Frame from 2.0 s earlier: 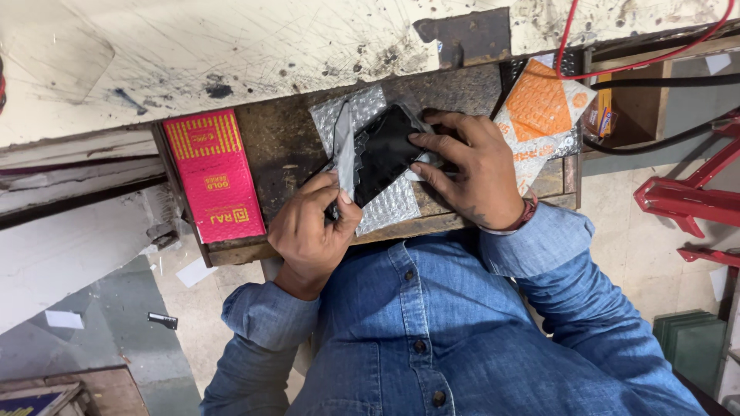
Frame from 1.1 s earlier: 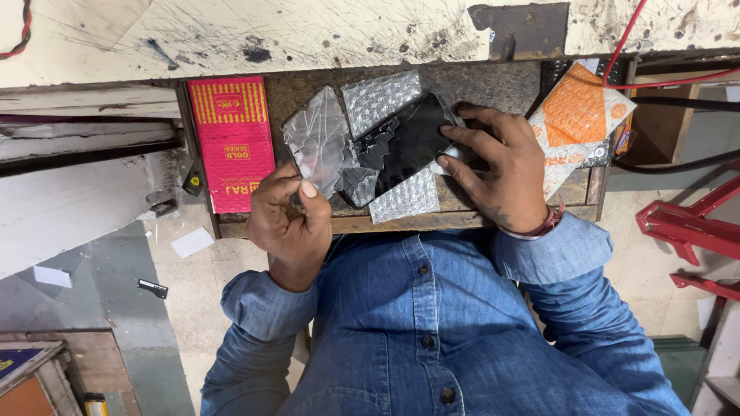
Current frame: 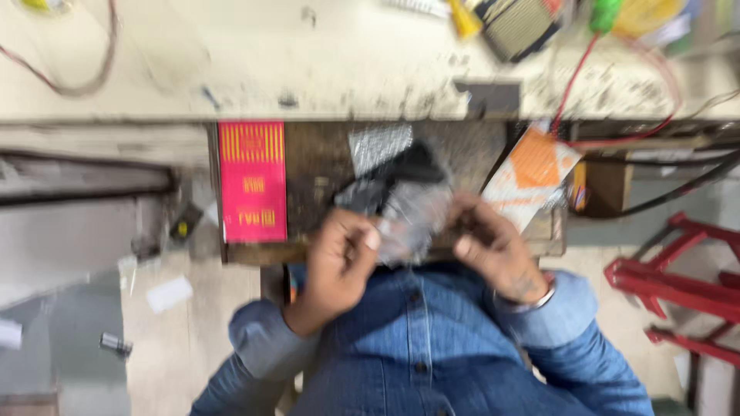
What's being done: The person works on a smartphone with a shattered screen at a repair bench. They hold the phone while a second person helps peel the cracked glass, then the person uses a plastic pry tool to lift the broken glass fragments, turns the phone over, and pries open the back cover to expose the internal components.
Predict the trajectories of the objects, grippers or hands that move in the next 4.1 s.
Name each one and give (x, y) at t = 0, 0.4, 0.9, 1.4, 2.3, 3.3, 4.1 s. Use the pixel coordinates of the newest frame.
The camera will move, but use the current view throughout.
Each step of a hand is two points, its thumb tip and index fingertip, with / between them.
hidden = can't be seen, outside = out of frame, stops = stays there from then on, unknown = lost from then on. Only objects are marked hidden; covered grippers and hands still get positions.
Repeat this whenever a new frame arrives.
black smartphone with shattered screen: (391, 179) (397, 180) (395, 178) (378, 187) (314, 202) (343, 220) (369, 202)
large cracked glass sheet: (413, 220) (507, 212) (654, 249) (583, 280) hidden hidden hidden
left hand: (375, 235)/(372, 235) (387, 209)/(362, 157) (374, 206)/(363, 168) (353, 215)/(347, 192) (287, 227)/(280, 211) (313, 260)/(311, 217) (341, 246)/(330, 213)
right hand: (455, 242)/(448, 200) (530, 216)/(524, 208) (674, 245)/(678, 247) (595, 267)/(590, 259) (574, 211)/(565, 206) (569, 188)/(553, 188) (579, 208)/(569, 211)

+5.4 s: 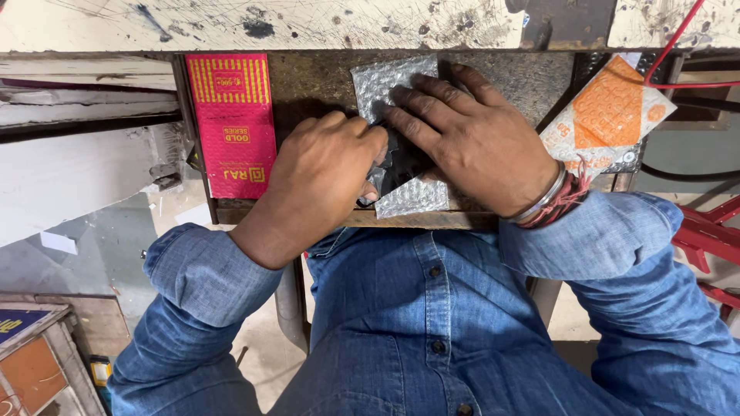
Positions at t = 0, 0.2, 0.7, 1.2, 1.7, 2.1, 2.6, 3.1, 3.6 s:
black smartphone with shattered screen: (399, 156) (401, 156) (397, 158) (388, 157) (387, 152) (399, 140) stops
small cracked glass fragment: (375, 179) (376, 180) (371, 181) (350, 196) (332, 193) (444, 204) (482, 217) (717, 239) hidden
left hand: (376, 191)/(373, 159) (376, 192)/(373, 162) (373, 194)/(368, 172) (337, 192)/(344, 193) (347, 207)/(337, 163) (436, 224)/(437, 169) (464, 223)/(469, 205) (336, 182)/(342, 160) (232, 168)/(229, 155)
right hand: (420, 158)/(383, 102) (426, 176)/(393, 105) (422, 141)/(396, 108) (424, 145)/(395, 109) (418, 193)/(408, 109) (454, 220)/(451, 198) (479, 219)/(486, 200) outside/(736, 233) (667, 176)/(659, 175)

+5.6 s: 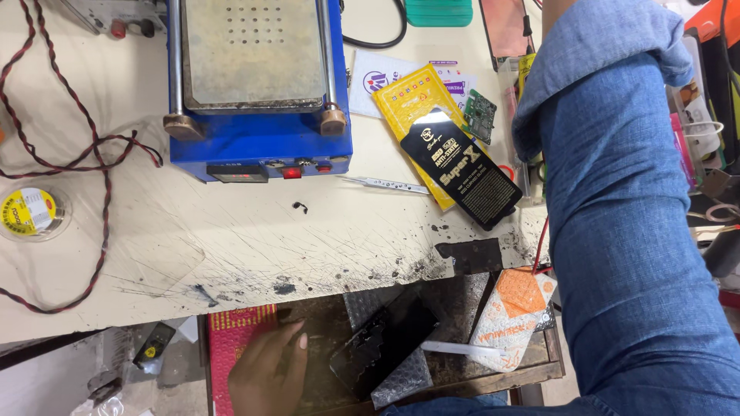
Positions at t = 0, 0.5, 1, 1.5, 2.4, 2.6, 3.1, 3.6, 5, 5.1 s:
black smartphone with shattered screen: (385, 343) (385, 343) (385, 343) (389, 352) (396, 350) (393, 351) (396, 377) (394, 393) (393, 413) (391, 410)
thin clear plastic sheet: (433, 318) (433, 318) (433, 318) (433, 318) (443, 322) (477, 322) (463, 313) stops
left hand: (303, 337)/(296, 322) (304, 346)/(299, 332) (302, 352)/(299, 341) (375, 395)/(348, 348) (391, 390)/(372, 343) (388, 394)/(369, 347) outside/(381, 370) outside/(378, 392) outside/(355, 371) outside/(350, 366)

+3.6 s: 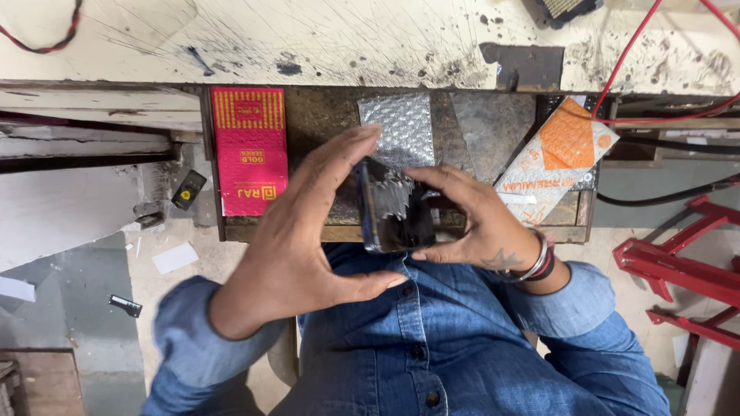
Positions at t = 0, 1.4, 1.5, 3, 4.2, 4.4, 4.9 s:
black smartphone with shattered screen: (399, 208) (397, 208) (395, 206) (377, 191) (401, 227) (404, 227) (394, 209)
left hand: (407, 279)/(377, 137) (382, 273)/(358, 145) (379, 272)/(354, 140) (344, 193)/(342, 136) (373, 216)/(392, 172) (374, 209)/(393, 171) (343, 196)/(360, 154)
right hand: (418, 260)/(409, 172) (423, 262)/(407, 208) (422, 261)/(405, 207) (402, 241)/(385, 194) (400, 199)/(407, 199) (402, 198)/(409, 198) (435, 222)/(430, 204)

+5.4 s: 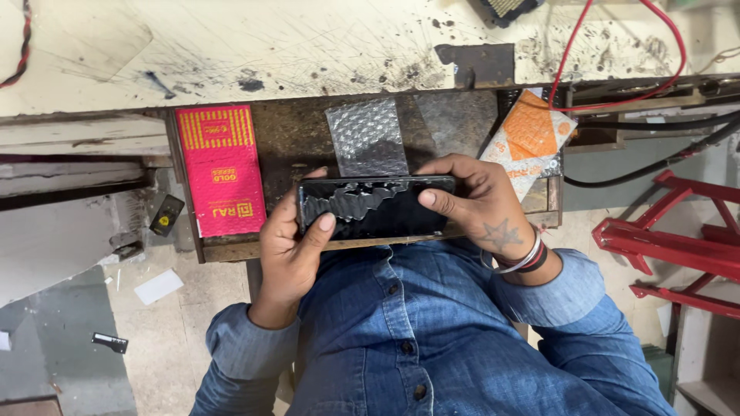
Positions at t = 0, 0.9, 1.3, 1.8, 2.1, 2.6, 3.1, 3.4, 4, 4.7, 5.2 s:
black smartphone with shattered screen: (376, 208) (367, 196) (368, 197) (357, 197) (348, 192) (345, 189) (344, 189) (345, 189) (348, 190) (344, 187) (339, 191)
left hand: (330, 217)/(320, 176) (318, 206)/(305, 165) (350, 225)/(315, 165) (373, 217)/(373, 205) (365, 210)/(367, 197) (368, 206)/(372, 195) (368, 209)/(374, 198) (369, 209)/(376, 197) (380, 211)/(384, 201) (370, 208)/(374, 194) (361, 211)/(365, 197)
right hand: (425, 198)/(419, 177) (429, 210)/(424, 152) (429, 207)/(425, 151) (424, 205)/(419, 145) (413, 213)/(421, 180) (395, 221)/(386, 206) (392, 210)/(397, 203) (395, 210)/(401, 201) (411, 218)/(393, 191) (403, 200)/(403, 194) (419, 208)/(419, 184)

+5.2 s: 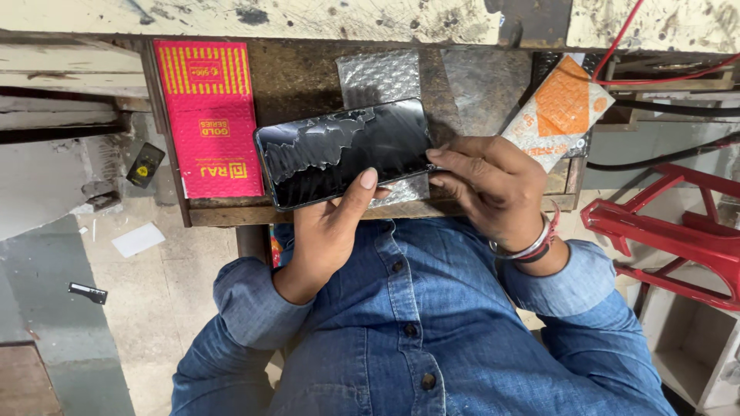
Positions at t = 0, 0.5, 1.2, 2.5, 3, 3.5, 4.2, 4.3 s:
black smartphone with shattered screen: (345, 154) (347, 156) (352, 159) (349, 173) (352, 176) stops
left hand: (368, 179)/(373, 163) (366, 182)/(372, 166) (366, 184)/(368, 165) (381, 198)/(383, 162) (388, 198)/(380, 153) (392, 198)/(376, 146) (391, 203)/(375, 155) (391, 203)/(372, 154)
right hand: (432, 180)/(436, 154) (436, 178)/(437, 170) (442, 177)/(453, 170) (441, 176)/(434, 177) (434, 181)/(442, 174) (443, 168)/(436, 167) (437, 172)/(436, 169) (434, 171)/(435, 168)

